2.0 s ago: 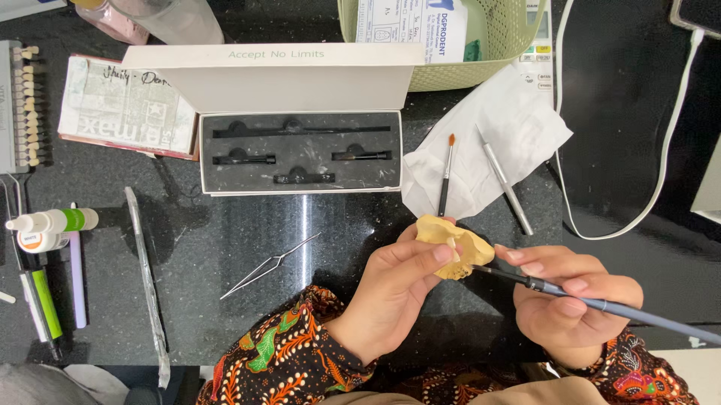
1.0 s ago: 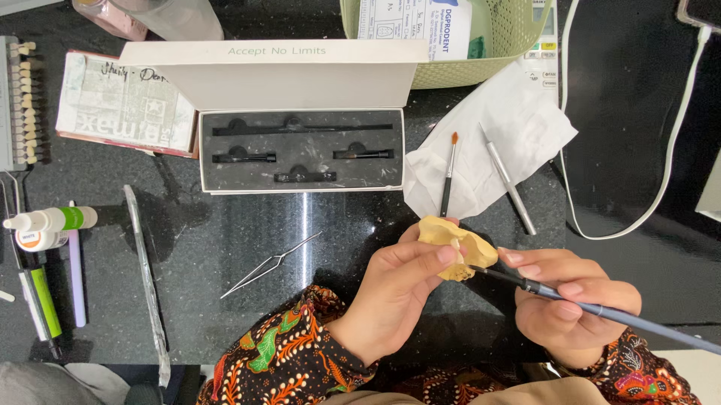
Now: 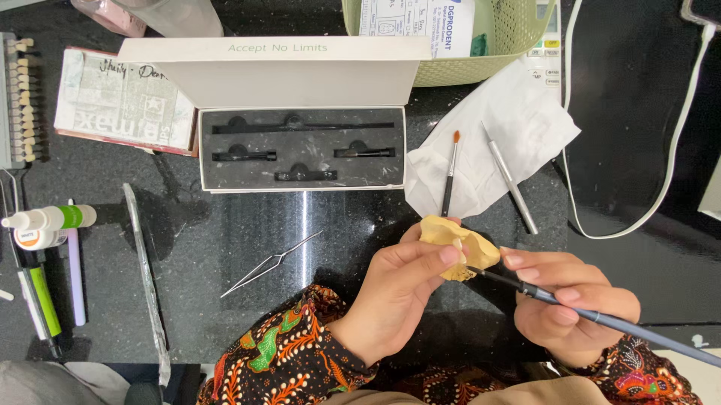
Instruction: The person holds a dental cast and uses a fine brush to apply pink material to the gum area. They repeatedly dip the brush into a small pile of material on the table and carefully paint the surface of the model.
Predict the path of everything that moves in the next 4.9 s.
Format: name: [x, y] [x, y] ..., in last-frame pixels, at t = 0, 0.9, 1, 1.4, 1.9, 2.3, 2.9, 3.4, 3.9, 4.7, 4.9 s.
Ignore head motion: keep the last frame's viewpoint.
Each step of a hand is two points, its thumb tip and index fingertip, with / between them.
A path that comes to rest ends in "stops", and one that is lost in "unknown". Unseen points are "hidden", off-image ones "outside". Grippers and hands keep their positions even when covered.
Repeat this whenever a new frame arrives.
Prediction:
yellow dental cast with tooth crown: [461, 244] [462, 247] [462, 246] [462, 245] [471, 251] [468, 244] [443, 220] [444, 220] [445, 221] [448, 233] [453, 241]
fine brush with blue-gray handle: [593, 315] [597, 319] [596, 320] [598, 317] [636, 256] [666, 246] [577, 303] [558, 315] [556, 314] [558, 341] [548, 344]
left hand: [447, 254]/[464, 255] [449, 255]/[464, 258] [448, 253]/[463, 259] [449, 255]/[463, 258] [462, 276]/[473, 272] [463, 272]/[468, 269] [433, 237]/[443, 232] [435, 238]/[443, 232] [435, 238]/[446, 232] [450, 262]/[455, 253] [461, 276]/[461, 261]
right hand: [561, 307]/[578, 286] [568, 311]/[581, 287] [569, 310]/[581, 288] [568, 310]/[583, 286] [624, 259]/[603, 244] [640, 245]/[622, 239] [547, 275]/[552, 268] [533, 284]/[537, 279] [531, 286]/[534, 279] [532, 320]/[551, 316] [519, 324]/[536, 326]

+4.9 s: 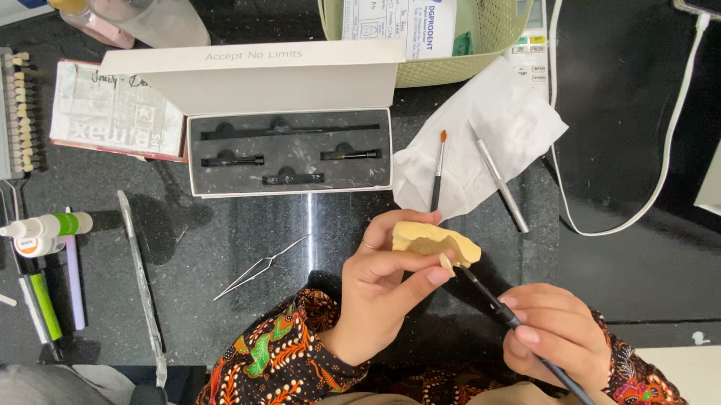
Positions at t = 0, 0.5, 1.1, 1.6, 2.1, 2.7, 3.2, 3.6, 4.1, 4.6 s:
fine brush with blue-gray handle: [535, 343] [528, 346] [526, 346] [528, 346] [529, 347] [530, 346] [532, 344] [574, 326] [557, 310] [570, 307]
left hand: [445, 277]/[444, 262] [445, 282]/[446, 268] [446, 282]/[448, 268] [447, 283]/[448, 269] [448, 283]/[449, 269] [449, 284]/[450, 270] [449, 284]/[450, 270] [445, 276]/[447, 262] [437, 265]/[437, 253] [438, 267]/[439, 256]
right hand: [507, 324]/[522, 325] [503, 329]/[525, 332] [499, 332]/[521, 331] [503, 333]/[524, 332] [502, 332]/[524, 333] [502, 331]/[522, 333] [508, 327]/[532, 329] [545, 306]/[559, 295] [526, 282]/[527, 277] [536, 288]/[538, 278]

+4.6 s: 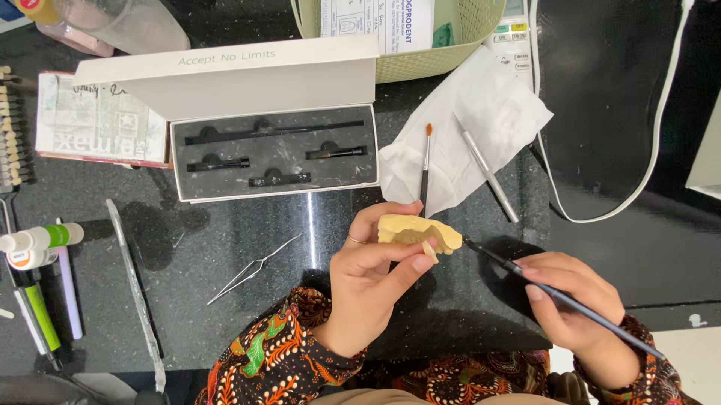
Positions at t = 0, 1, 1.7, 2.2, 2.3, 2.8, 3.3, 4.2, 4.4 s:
yellow dental cast with tooth crown: [420, 232] [415, 233] [378, 205] [355, 185] [357, 184] [364, 185] [363, 187] [419, 226] [420, 226]
fine brush with blue-gray handle: [562, 297] [566, 300] [508, 361] [442, 345] [442, 345] [444, 336] [470, 301] [525, 310] [525, 308]
left hand: [428, 262]/[428, 251] [423, 262]/[422, 250] [387, 233]/[383, 228] [367, 210]/[366, 208] [369, 210]/[367, 208] [377, 213]/[374, 206] [376, 211]/[373, 207] [423, 256]/[427, 241] [426, 258]/[428, 243]
right hand: [529, 279]/[531, 269] [538, 284]/[537, 273] [462, 326]/[459, 317] [418, 326]/[402, 315] [415, 325]/[401, 314] [418, 320]/[402, 309] [450, 300]/[433, 288] [512, 304]/[517, 279] [514, 307]/[519, 283]

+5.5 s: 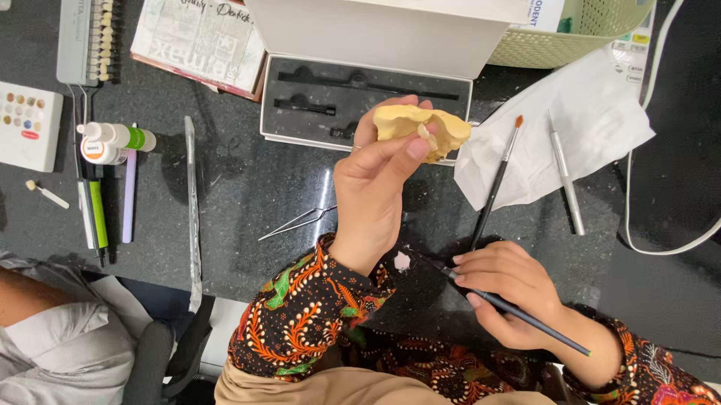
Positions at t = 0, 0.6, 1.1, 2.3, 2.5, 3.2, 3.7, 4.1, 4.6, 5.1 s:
yellow dental cast with tooth crown: [424, 127] [431, 133] [437, 134] [439, 142] [451, 154] [495, 207] stops
fine brush with blue-gray handle: [505, 305] [501, 308] [502, 305] [541, 299] [575, 292] [567, 314] stops
left hand: [422, 148]/[427, 139] [431, 156]/[437, 153] [438, 158]/[445, 156] [439, 165]/[445, 162] [451, 178]/[454, 174] [500, 239]/[504, 226] [502, 243]/[507, 228] stops
right hand: [469, 289]/[461, 279] [471, 289]/[461, 283] [470, 287]/[460, 278] [506, 287]/[499, 272] [560, 286]/[560, 259] [542, 303]/[565, 288] stops

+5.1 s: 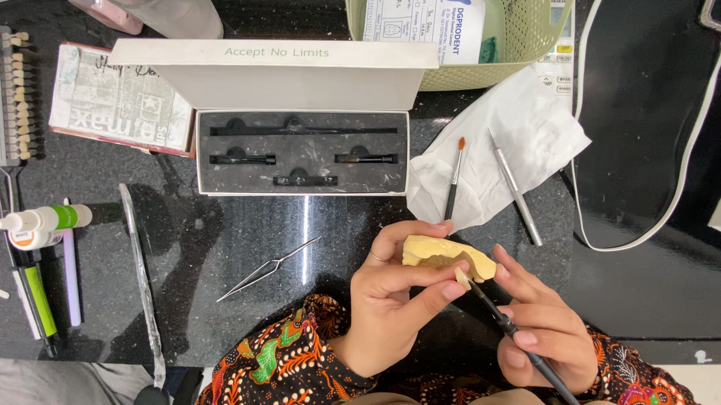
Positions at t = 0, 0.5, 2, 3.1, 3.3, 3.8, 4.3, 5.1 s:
yellow dental cast with tooth crown: [449, 255] [451, 256] [455, 258] [467, 263] stops
fine brush with blue-gray handle: [530, 353] [532, 355] [545, 352] [597, 264] stops
left hand: [459, 290]/[462, 273] [460, 290]/[463, 273] [461, 293]/[464, 279] [475, 299]/[477, 284] stops
right hand: [510, 340]/[525, 330] [514, 340]/[528, 332] [532, 346]/[541, 328] [583, 277]/[559, 268] stops

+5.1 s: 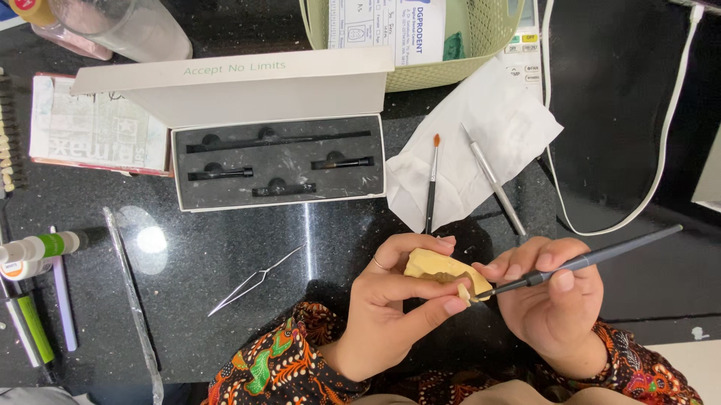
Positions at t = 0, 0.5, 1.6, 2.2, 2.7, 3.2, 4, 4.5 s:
yellow dental cast with tooth crown: [448, 272] [445, 275] [429, 266] [470, 297] [474, 300] [473, 299] [477, 304] [476, 305]
fine brush with blue-gray handle: [578, 262] [591, 244] [566, 227] [618, 278] [614, 284] stops
left hand: [458, 306]/[460, 290] [455, 309]/[455, 300] [432, 288]/[441, 276] [476, 332]/[480, 317] [479, 336]/[485, 320] [478, 336]/[486, 320] [480, 337]/[488, 324] [481, 340]/[486, 326]
right hand: [562, 273]/[541, 270] [588, 257]/[563, 255] [563, 226]/[551, 219] [590, 295]/[565, 280] [587, 307]/[560, 287] [582, 305]/[557, 287] stops

